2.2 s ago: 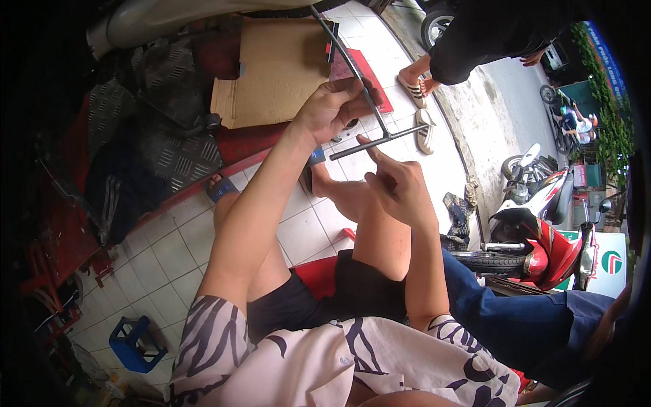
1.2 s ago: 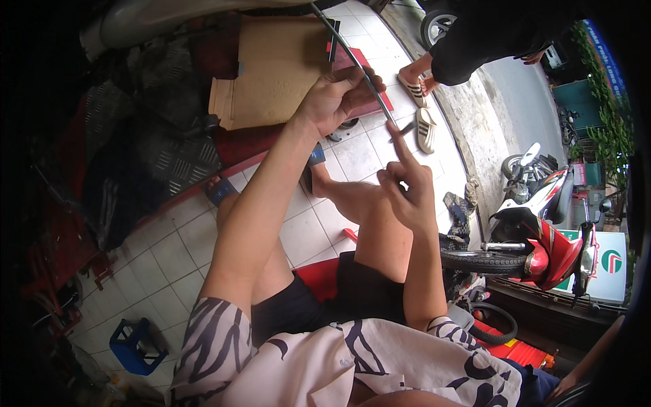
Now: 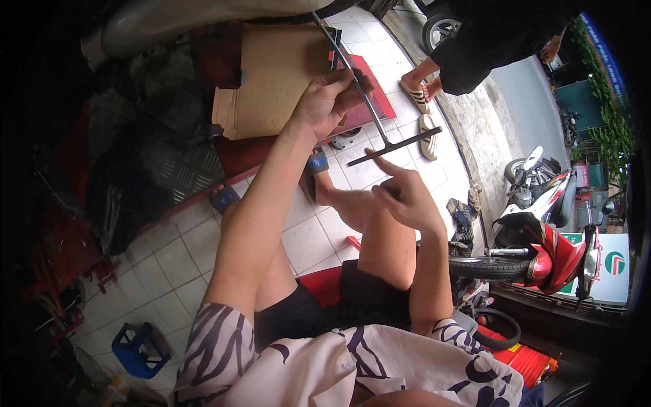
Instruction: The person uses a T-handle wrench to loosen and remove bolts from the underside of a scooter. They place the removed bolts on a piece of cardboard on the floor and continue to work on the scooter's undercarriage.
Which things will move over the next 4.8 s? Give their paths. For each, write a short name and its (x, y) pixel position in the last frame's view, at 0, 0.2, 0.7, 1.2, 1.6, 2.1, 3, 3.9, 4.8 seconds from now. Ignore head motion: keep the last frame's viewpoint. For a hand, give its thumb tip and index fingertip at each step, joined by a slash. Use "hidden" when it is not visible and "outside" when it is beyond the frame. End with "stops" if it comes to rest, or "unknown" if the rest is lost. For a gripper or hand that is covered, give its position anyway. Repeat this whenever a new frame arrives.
metal T-handle wrench: (357, 81) (353, 80) (355, 79) (353, 80) (350, 81) (350, 83) (247, 104) (240, 124) (247, 129)
right hand: (383, 192)/(374, 157) (396, 173)/(402, 126) (373, 189)/(365, 147) (380, 176)/(389, 139) (370, 152)/(380, 160) (378, 122)/(361, 153) unknown

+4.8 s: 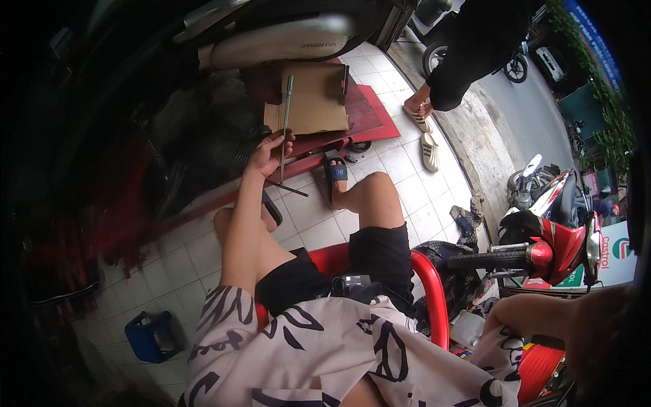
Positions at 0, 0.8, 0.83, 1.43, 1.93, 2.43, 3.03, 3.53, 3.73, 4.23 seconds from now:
metal T-handle wrench: (285, 130) (292, 140) (296, 143) (349, 132) (356, 145) (376, 273) (437, 291) (456, 247) (485, 214) (350, 243)
left hand: (279, 139)/(287, 133) (297, 144)/(296, 141) (299, 144)/(297, 141) (291, 143)/(295, 148) (258, 193)/(259, 173) (276, 296)/(271, 287) (347, 300)/(338, 302) (380, 296)/(382, 284) (325, 307)/(333, 256) (210, 345)/(254, 275)

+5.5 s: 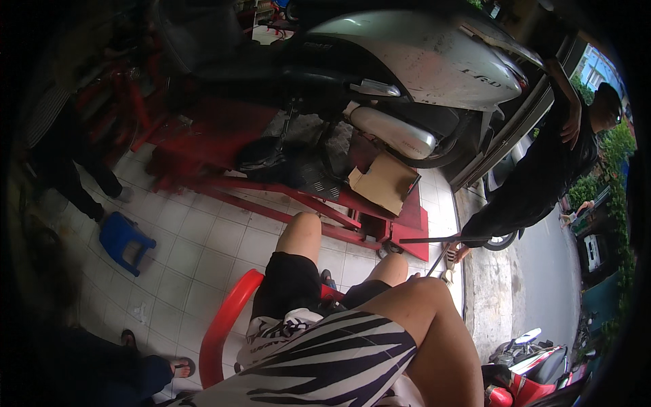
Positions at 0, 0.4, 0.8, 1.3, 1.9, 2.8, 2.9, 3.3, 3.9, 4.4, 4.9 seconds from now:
metal T-handle wrench: (433, 268) (419, 269) (397, 247) (399, 297) (400, 317) (381, 307) (387, 297) (479, 314) (413, 295) (409, 293) (456, 303)
left hand: outside outside outside (338, 289)/(342, 272) (332, 318)/(349, 306) (337, 295)/(347, 282) (338, 290)/(342, 287) (319, 279)/(339, 264) (285, 262)/(336, 248) (324, 325)/(345, 321) (360, 310)/(374, 307)
right hand: (417, 271)/(410, 291) (408, 271)/(404, 292) (404, 276)/(410, 290) (431, 312)/(440, 310) (433, 319)/(441, 316) (406, 320)/(408, 316) (407, 313)/(410, 310) (484, 315)/(454, 320) (405, 318)/(402, 312) (411, 300)/(410, 298) (447, 308)/(427, 304)

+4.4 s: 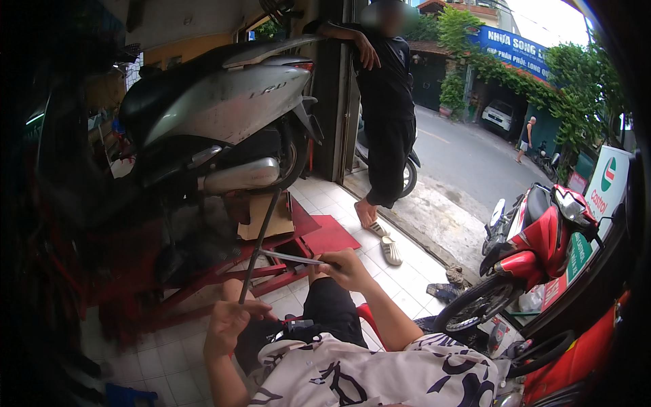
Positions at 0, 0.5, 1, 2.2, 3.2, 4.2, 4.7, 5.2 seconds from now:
metal T-handle wrench: (297, 259) (346, 239) (270, 264) (314, 275) (320, 263) (314, 261) stops
left hand: (246, 316)/(263, 307) (278, 298)/(289, 289) (265, 284)/(269, 297) (265, 298)/(266, 303) (250, 285)/(256, 301) (246, 281)/(249, 294) (257, 283)/(254, 277) (258, 288)/(257, 289)
right hand: (315, 266)/(316, 266) (342, 247)/(327, 258) (304, 268)/(300, 271) (364, 245)/(343, 250) (347, 247)/(339, 248) (343, 242)/(333, 246) (345, 237)/(335, 238) (338, 243)/(333, 241)

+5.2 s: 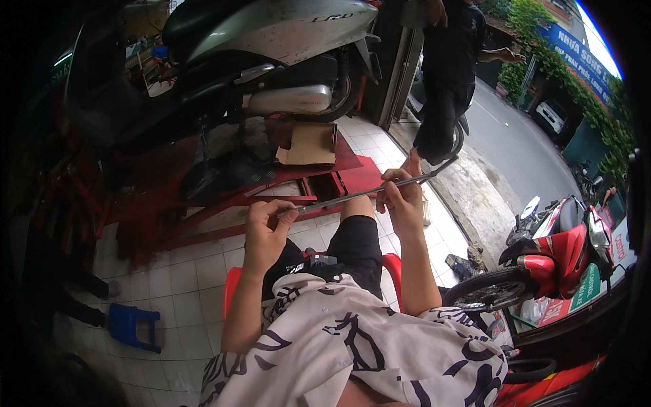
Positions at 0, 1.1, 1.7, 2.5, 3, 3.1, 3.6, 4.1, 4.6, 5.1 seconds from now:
metal T-handle wrench: (356, 195) (357, 190) (312, 186) (274, 140) (265, 140) (264, 139) (263, 139) (250, 137) (249, 135) (246, 132)
left hand: (292, 212)/(290, 214) (276, 201)/(281, 207) (290, 182)/(299, 183) (268, 128)/(276, 129) (254, 123)/(262, 124) (254, 124)/(261, 125) (252, 123)/(261, 124) (251, 133)/(263, 130) (253, 134)/(261, 131) (245, 133)/(252, 132)
right hand: (388, 181)/(383, 177) (391, 178)/(379, 179) (337, 190)/(334, 185) (285, 166)/(280, 154) (277, 160)/(272, 146) (276, 161)/(272, 147) (272, 162)/(269, 145) (255, 161)/(252, 140) (259, 163)/(259, 144) (254, 157)/(252, 136)

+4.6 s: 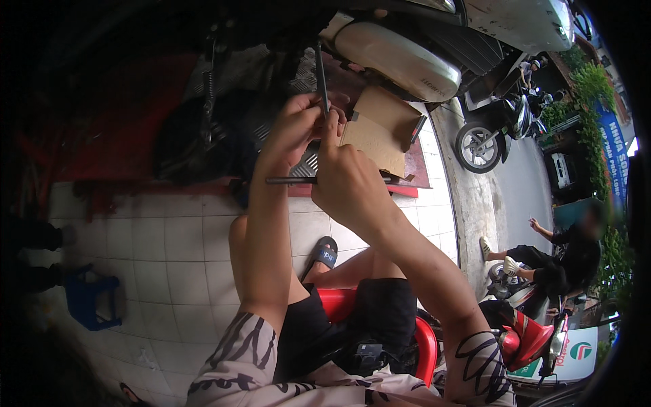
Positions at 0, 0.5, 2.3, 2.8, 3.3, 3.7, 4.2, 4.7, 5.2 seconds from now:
metal T-handle wrench: (323, 102) (324, 96) (322, 98) (335, 95) (325, 95) (325, 94) (326, 97) (324, 97) (338, 95)
left hand: (331, 100)/(346, 100) (320, 96)/(334, 98) (321, 204)/(294, 159) (348, 202)/(317, 163) (340, 218)/(330, 180) (306, 193)/(283, 140) (356, 221)/(335, 169) (331, 218)/(289, 162) (366, 226)/(339, 160)
right hand: (331, 174)/(340, 131) (328, 162)/(336, 111) (311, 117)/(299, 125) (324, 105)/(309, 111) (314, 104)/(302, 110) (310, 106)/(299, 111) (313, 103)/(301, 108) (316, 101)/(304, 105) (319, 101)/(307, 103)

